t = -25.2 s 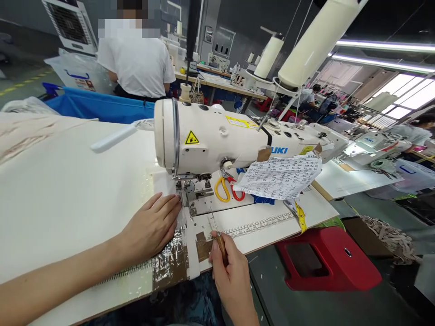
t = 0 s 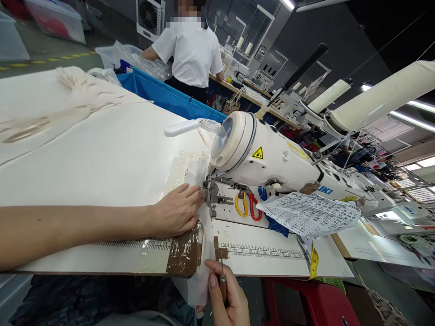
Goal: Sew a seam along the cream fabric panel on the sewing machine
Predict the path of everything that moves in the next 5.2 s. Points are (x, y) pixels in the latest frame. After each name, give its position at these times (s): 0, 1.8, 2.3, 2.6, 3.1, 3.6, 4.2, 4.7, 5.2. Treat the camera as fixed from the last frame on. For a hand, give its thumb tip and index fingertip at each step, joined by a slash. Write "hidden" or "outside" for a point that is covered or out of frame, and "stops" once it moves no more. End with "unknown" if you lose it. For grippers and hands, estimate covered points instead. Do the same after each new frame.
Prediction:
wooden-handled awl: (222, 279) (212, 270) (216, 255) (218, 247) (221, 234) (211, 217) (209, 211) stops
cream fabric panel: (201, 226) (197, 226) (198, 232) (188, 224) (205, 224) (200, 215) stops
left hand: (198, 216)/(203, 204) (197, 212)/(203, 203) (195, 202)/(203, 198) (200, 189)/(199, 194) (203, 189)/(202, 193) (204, 189)/(202, 192) (205, 190)/(201, 189) (207, 192)/(201, 190) (208, 191)/(201, 189)
right hand: (211, 273)/(202, 266) (205, 262)/(194, 258) unknown

